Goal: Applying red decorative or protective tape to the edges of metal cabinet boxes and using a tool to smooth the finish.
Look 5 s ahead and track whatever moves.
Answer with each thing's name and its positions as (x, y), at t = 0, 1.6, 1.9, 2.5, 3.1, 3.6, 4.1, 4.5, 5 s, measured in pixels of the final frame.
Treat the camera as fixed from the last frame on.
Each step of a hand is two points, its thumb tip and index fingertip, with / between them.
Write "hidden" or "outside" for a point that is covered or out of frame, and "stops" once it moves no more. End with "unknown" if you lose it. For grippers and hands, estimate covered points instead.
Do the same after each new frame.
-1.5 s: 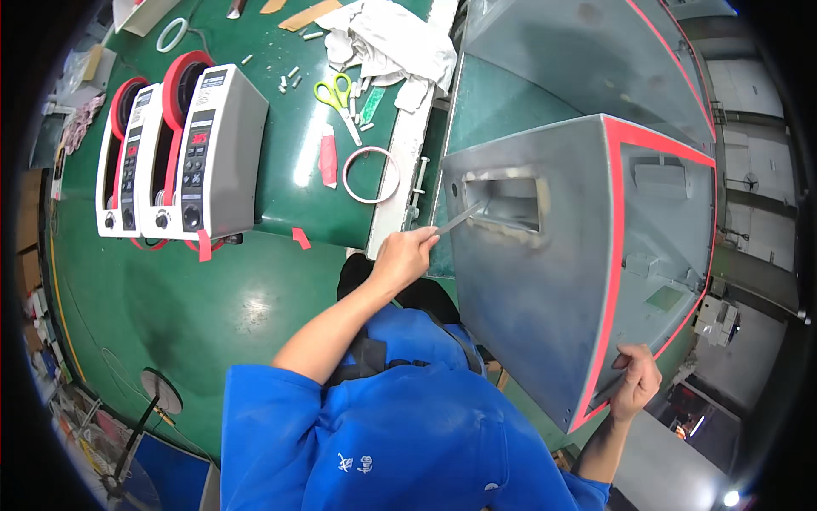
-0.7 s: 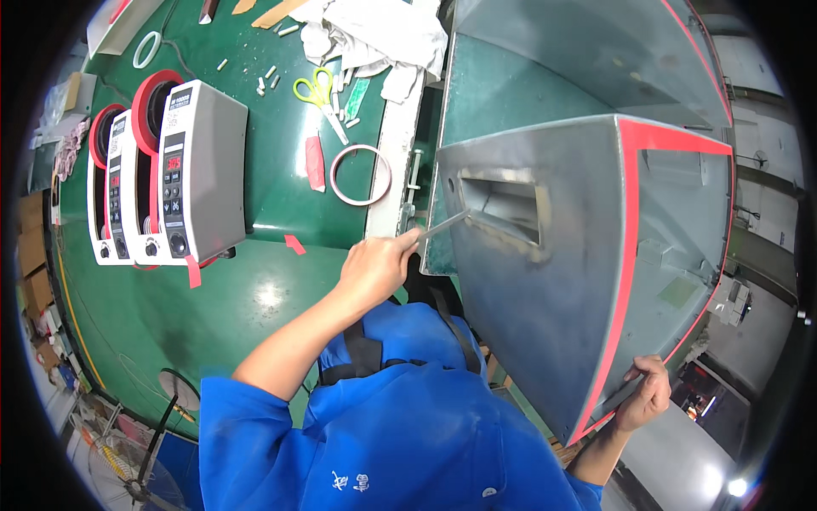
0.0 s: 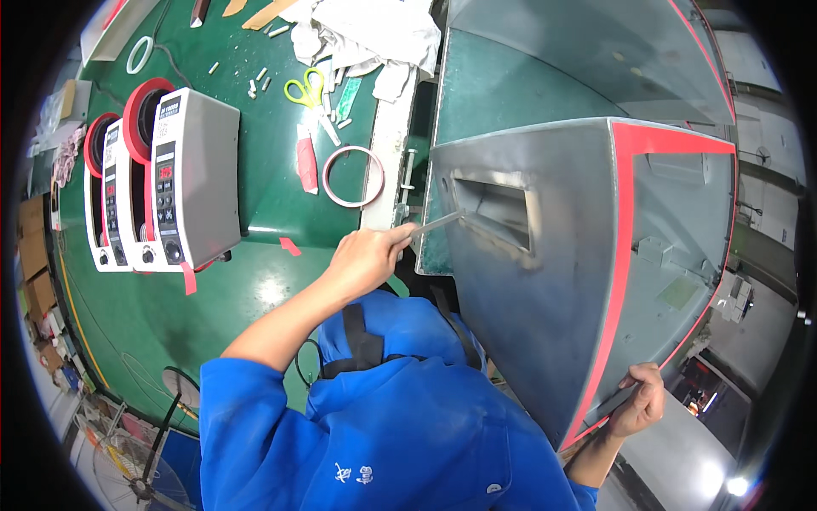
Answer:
flat metal file with red handle: (423, 229) (424, 222) (424, 228) (424, 231) (426, 226) (424, 227) (424, 229) (427, 191) (423, 188)
left hand: (409, 239)/(419, 229) (410, 226)/(413, 219) (411, 238)/(412, 231) (415, 238)/(414, 240) (417, 234)/(419, 228) (416, 233)/(420, 228) (417, 228)/(414, 230) (425, 198)/(423, 196) (418, 198)/(417, 193)

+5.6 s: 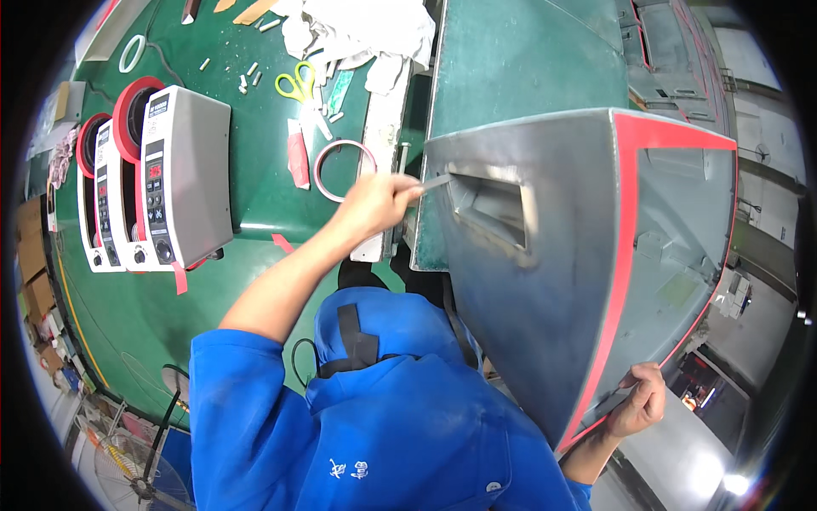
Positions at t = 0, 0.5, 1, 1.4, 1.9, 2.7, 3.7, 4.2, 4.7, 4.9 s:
flat metal file with red handle: (417, 189) (419, 177) (418, 182) (431, 207) (425, 223) (414, 234) (415, 224) (400, 197) (412, 165) (418, 163)
left hand: (416, 195)/(416, 191) (418, 184)/(416, 181) (416, 186)/(409, 190) (422, 218)/(416, 218) (417, 231)/(414, 231) (407, 241)/(399, 247) (410, 231)/(407, 229) (370, 200)/(371, 187) (384, 154)/(380, 149) (385, 145)/(388, 142)
right hand: (646, 383)/(634, 372) (646, 382)/(634, 373) (646, 382)/(635, 372) (647, 380)/(636, 371) (648, 374)/(636, 368) (638, 380)/(625, 375) (426, 218)/(405, 210) (435, 196)/(408, 184) (446, 180)/(424, 162) (449, 180)/(428, 161)

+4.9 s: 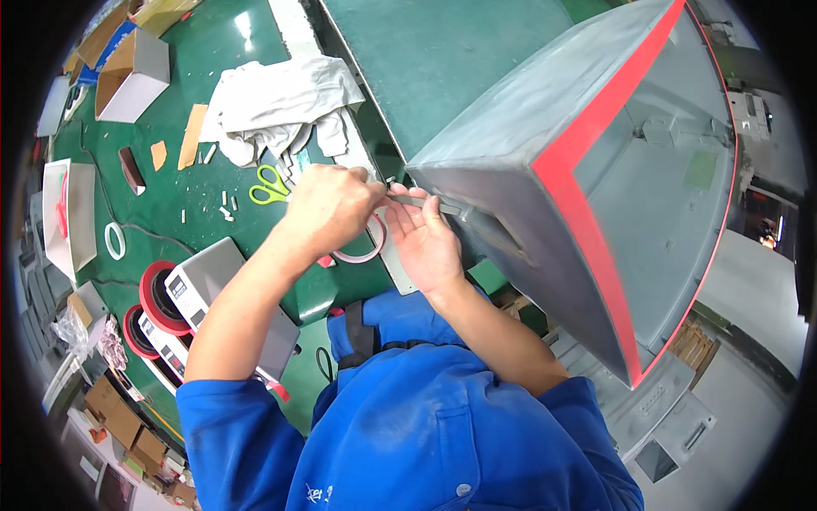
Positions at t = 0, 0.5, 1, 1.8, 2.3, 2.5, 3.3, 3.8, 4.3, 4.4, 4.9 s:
flat metal file with red handle: (405, 199) (408, 201) (411, 198) (409, 210) (409, 235) (410, 245) (423, 253) (423, 257) (414, 266) (417, 257) (428, 257)
left hand: (368, 205)/(369, 198) (376, 203)/(365, 199) (380, 197)/(369, 193) (376, 214)/(365, 214) (386, 249)/(374, 249) (391, 260)/(383, 261) (410, 274)/(401, 281) (409, 274)/(404, 276) (402, 285)/(401, 282) (400, 279)/(401, 271) (414, 276)/(410, 280)
right hand: (439, 196)/(412, 190) (439, 199)/(416, 193) (441, 197)/(420, 191) (437, 206)/(414, 204) (433, 223)/(413, 225) (433, 229)/(414, 235) (443, 235)/(425, 243) (440, 240)/(423, 245) (425, 251)/(412, 260) (431, 242)/(416, 250) (442, 239)/(427, 248)

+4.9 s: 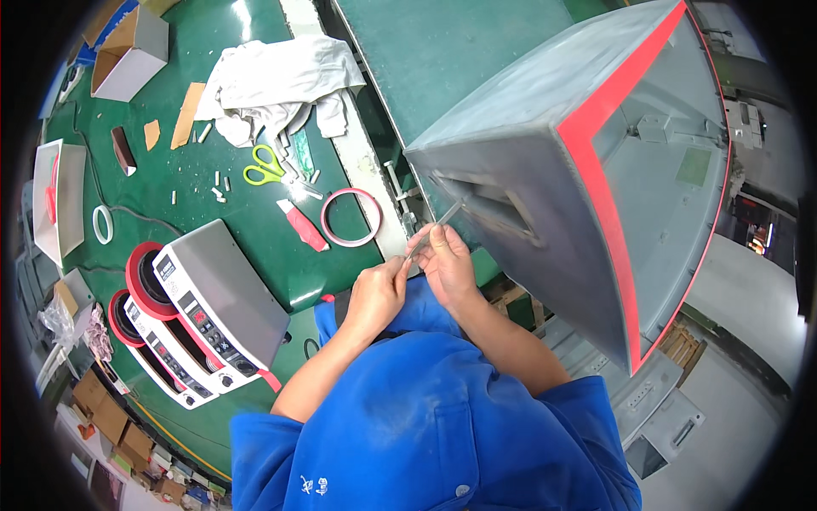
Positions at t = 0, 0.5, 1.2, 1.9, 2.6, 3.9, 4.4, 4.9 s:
left hand: (410, 260)/(406, 264) (412, 261)/(405, 269) (418, 258)/(413, 248) (417, 273)/(415, 257) (424, 275)/(417, 264) (406, 261)/(404, 255) (395, 246)/(392, 246) (401, 251)/(395, 250)
right hand: (440, 222)/(424, 231) (444, 222)/(428, 231) (450, 216)/(432, 225) (448, 225)/(431, 233) (454, 226)/(437, 233) (438, 220)/(426, 226) (444, 207)/(426, 211) (439, 211)/(423, 218)

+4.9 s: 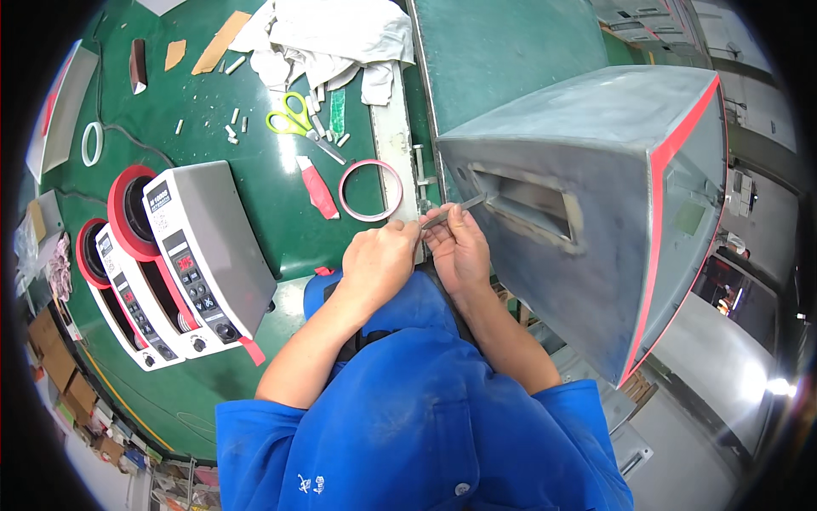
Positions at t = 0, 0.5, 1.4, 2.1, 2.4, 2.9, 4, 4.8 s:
flat metal file with red handle: (435, 220) (437, 216) (432, 221) (438, 218) (431, 230) (428, 247) (434, 230) (454, 231)
left hand: (416, 236)/(409, 235) (413, 230)/(405, 228) (405, 240)/(402, 235) (409, 238)/(409, 233) (404, 249)/(398, 249) (398, 260)/(398, 254) (414, 251)/(408, 248) (426, 261)/(435, 235)
right hand: (461, 205)/(443, 209) (464, 205)/(448, 204) (457, 210)/(439, 212) (463, 208)/(445, 209) (453, 214)/(436, 214) (447, 228)/(432, 230) (452, 218)/(435, 225) (473, 216)/(458, 223)

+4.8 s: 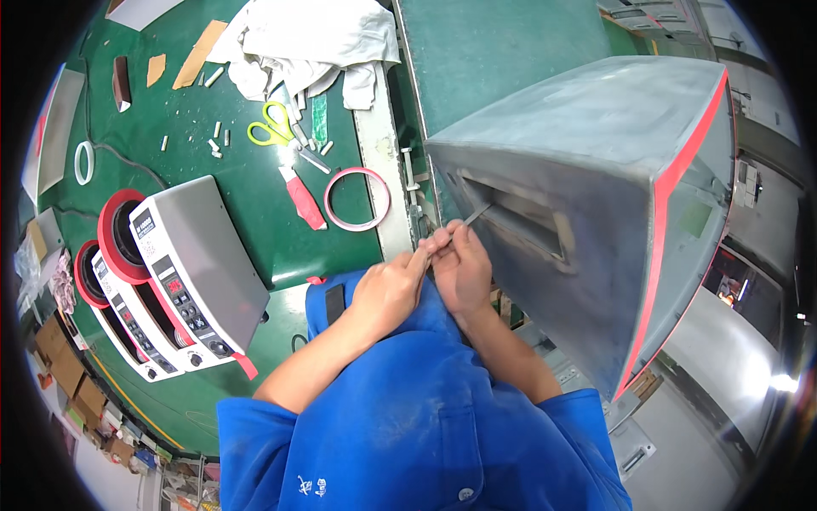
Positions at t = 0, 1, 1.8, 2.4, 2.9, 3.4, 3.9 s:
flat metal file with red handle: (446, 240) (441, 244) (464, 276) (515, 251) (496, 219) (504, 221) (527, 231)
left hand: (417, 272)/(426, 245) (414, 269)/(419, 251) (464, 296)/(480, 299) (500, 252)/(506, 241) (490, 216)/(496, 204) (494, 234)/(499, 214) (525, 290)/(510, 226)
right hand: (465, 225)/(450, 232) (460, 226)/(445, 231) (462, 318)/(452, 303) (536, 270)/(532, 255) (507, 228)/(511, 219) (538, 250)/(546, 243) (564, 265)/(549, 227)

